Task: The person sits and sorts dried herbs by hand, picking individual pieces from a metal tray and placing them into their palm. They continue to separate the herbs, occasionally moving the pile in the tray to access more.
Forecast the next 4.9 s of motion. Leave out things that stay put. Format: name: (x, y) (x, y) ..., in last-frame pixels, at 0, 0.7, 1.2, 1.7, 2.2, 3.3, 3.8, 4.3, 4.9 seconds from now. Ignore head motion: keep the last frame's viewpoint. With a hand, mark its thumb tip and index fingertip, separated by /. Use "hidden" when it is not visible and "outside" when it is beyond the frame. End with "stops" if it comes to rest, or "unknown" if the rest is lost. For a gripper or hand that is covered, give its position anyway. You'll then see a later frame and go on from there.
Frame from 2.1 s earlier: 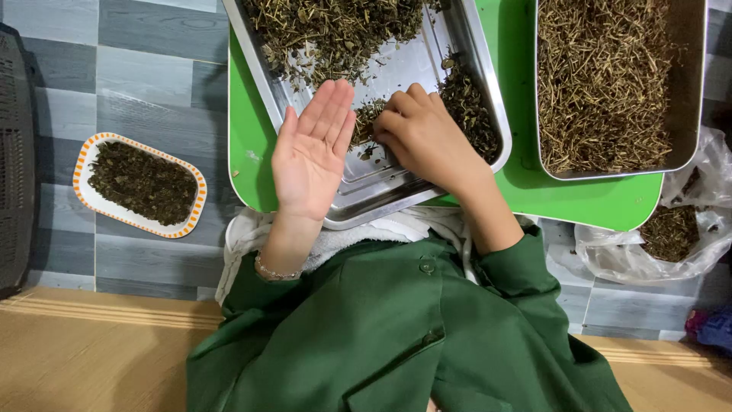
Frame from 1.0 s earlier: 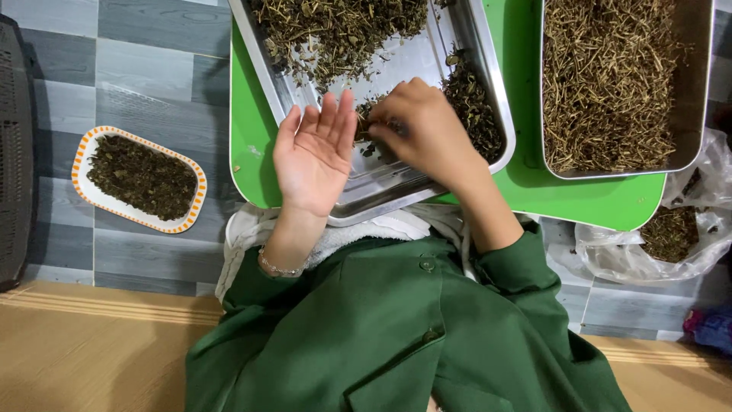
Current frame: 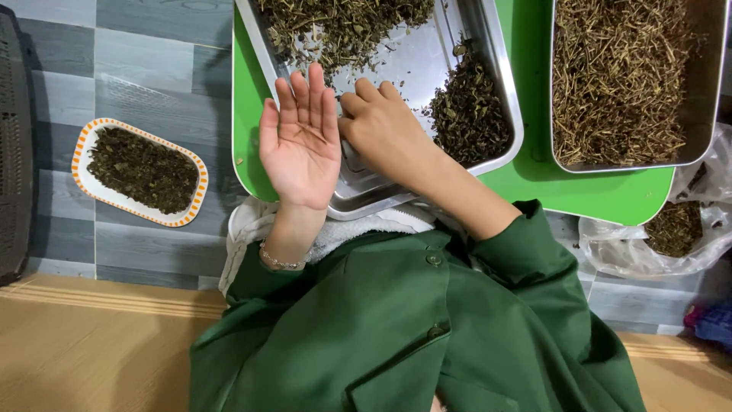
small bunch of dried herb stems: hidden hidden (338, 120) (338, 121) hidden (330, 122) (330, 136) (329, 140) (351, 148)
left hand: (271, 106)/(282, 82) (259, 102)/(283, 69) (311, 93)/(329, 62) (311, 96)/(331, 70) (329, 124)/(352, 106) (310, 89)/(328, 78) (313, 107)/(330, 97) (313, 110)/(331, 102) (344, 116)/(372, 103)
right hand: (352, 132)/(351, 130) (362, 117)/(364, 118) (401, 143)/(405, 140) (393, 136)/(399, 128) (380, 160)/(380, 167) (414, 128)/(420, 123) (399, 135)/(412, 131) (393, 142)/(408, 136) (372, 139)/(377, 137)

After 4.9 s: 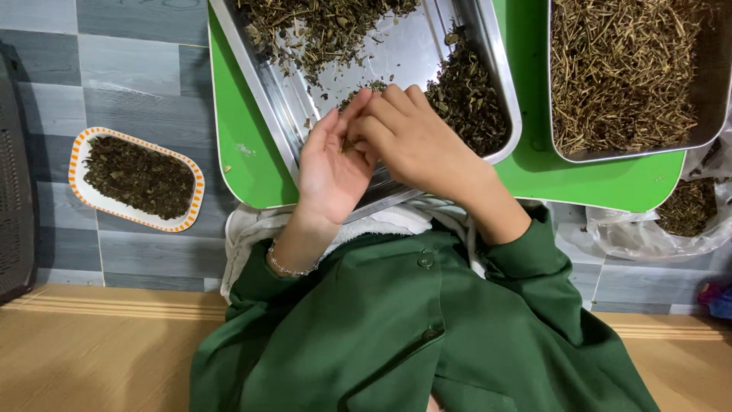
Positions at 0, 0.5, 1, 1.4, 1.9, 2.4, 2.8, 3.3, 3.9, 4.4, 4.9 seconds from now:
small bunch of dried herb stems: (345, 144) (349, 145) (311, 137) (314, 136) (323, 138) (321, 137) (316, 136) (322, 136) (335, 147) (325, 143) (327, 143)
left hand: (336, 111)/(365, 95) (335, 111)/(362, 96) (292, 104)/(315, 88) (294, 102)/(317, 89) (304, 103)/(332, 87) (302, 104)/(331, 89) (297, 105)/(321, 90) (307, 105)/(333, 91) (315, 114)/(346, 91) (306, 113)/(334, 93) (310, 112)/(339, 95)
right hand: (365, 136)/(371, 133) (361, 145)/(370, 134) (378, 100)/(386, 93) (383, 101)/(384, 100) (392, 108)/(385, 96) (397, 94)/(398, 91) (400, 103)/(396, 107) (396, 101)/(395, 93) (395, 91)/(402, 85) (405, 109)/(409, 107) (409, 106)/(409, 107)

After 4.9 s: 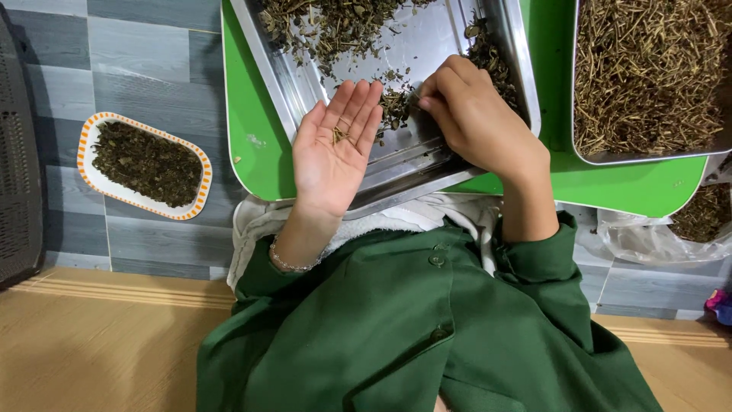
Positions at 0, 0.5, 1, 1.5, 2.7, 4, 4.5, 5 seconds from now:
small bunch of dried herb stems: (339, 135) (342, 134) (344, 135) (346, 136) (355, 136) (330, 129) (330, 128) (345, 131)
left hand: (322, 102)/(353, 86) (329, 102)/(360, 87) (330, 104)/(356, 93) (332, 104)/(359, 93) (341, 102)/(373, 89) (312, 97)/(338, 85) (314, 96)/(339, 85) (332, 100)/(356, 92)
right hand: (425, 99)/(425, 100) (422, 90)/(424, 85) (417, 94)/(433, 101) (413, 105)/(414, 98) (404, 103)/(397, 99) (407, 81)/(419, 87) (437, 85)/(441, 86) (442, 75)/(450, 47)

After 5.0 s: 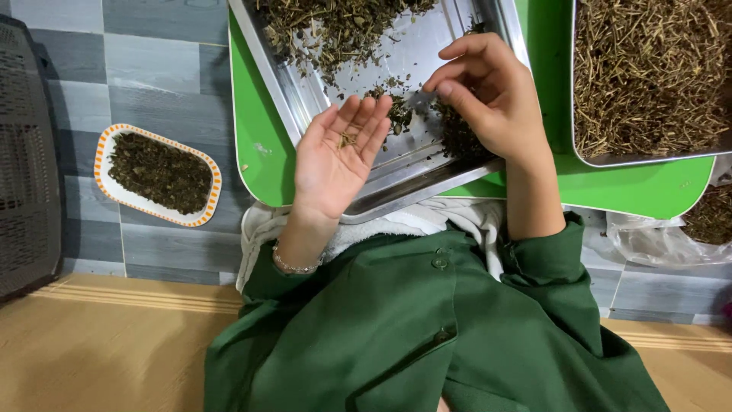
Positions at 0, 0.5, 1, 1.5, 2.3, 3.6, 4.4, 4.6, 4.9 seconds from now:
small bunch of dried herb stems: (347, 138) (331, 133) (341, 140) (352, 143) (343, 138) (316, 132) stops
small clump of dried herb leaves: (395, 111) (395, 111) (395, 111) (395, 111) (395, 111) (395, 111) (374, 99) (379, 98) (381, 117)
left hand: (335, 109)/(357, 101) (316, 103)/(338, 93) (325, 109)/(350, 93) (339, 112)/(367, 96) (328, 108)/(356, 91) (294, 103)/(317, 85) (296, 105)/(317, 91) (297, 106)/(317, 92) (303, 103)/(333, 86)
right hand: (439, 84)/(446, 57) (397, 101)/(404, 101) (393, 129)/(396, 120) (369, 135)/(370, 131) (414, 105)/(409, 90) (358, 130)/(362, 129) (370, 143)/(378, 138) (373, 139)/(379, 139) (381, 113)/(384, 119)

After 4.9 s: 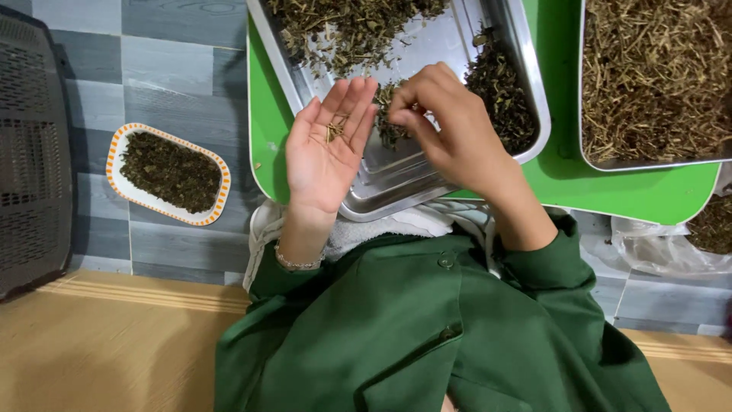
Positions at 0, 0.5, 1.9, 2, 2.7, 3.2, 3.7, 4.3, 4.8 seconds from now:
small bunch of dried herb stems: (334, 130) (334, 132) (305, 126) (307, 124) (343, 133) (364, 139) (325, 126) stops
left hand: (317, 101)/(346, 85) (316, 98)/(343, 82) (286, 98)/(308, 72) (288, 98)/(309, 73) (333, 103)/(362, 85) (352, 108)/(385, 94) (307, 96)/(336, 78) stops
right hand: (394, 110)/(397, 116) (384, 130)/(390, 124) (372, 105)/(372, 103) (369, 104)/(372, 104) (404, 108)/(404, 114) (395, 120)/(378, 108) (424, 91)/(408, 78) (404, 121)/(404, 119) (426, 111)/(418, 110)

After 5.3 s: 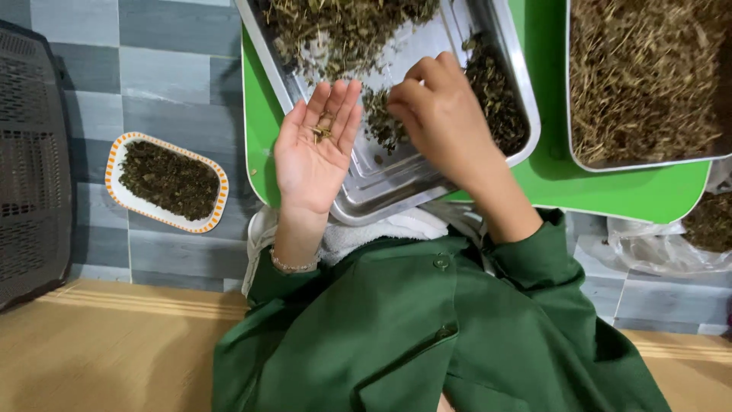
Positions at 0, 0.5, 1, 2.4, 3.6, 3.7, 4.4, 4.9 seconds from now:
small bunch of dried herb stems: (321, 132) (321, 127) (320, 128) (356, 140) (325, 131) (308, 132) (285, 129) (272, 127)
left hand: (302, 103)/(327, 87) (303, 101)/(327, 85) (303, 102)/(327, 84) (344, 111)/(374, 95) (304, 104)/(328, 90) (288, 105)/(307, 90) (259, 103)/(281, 80) (250, 108)/(259, 86)
right hand: (388, 101)/(395, 98) (380, 119)/(381, 114) (392, 100)/(395, 99) (381, 116)/(376, 109) (407, 93)/(390, 75) (399, 107)/(391, 78) (380, 150)/(365, 127) (356, 133)/(334, 133)

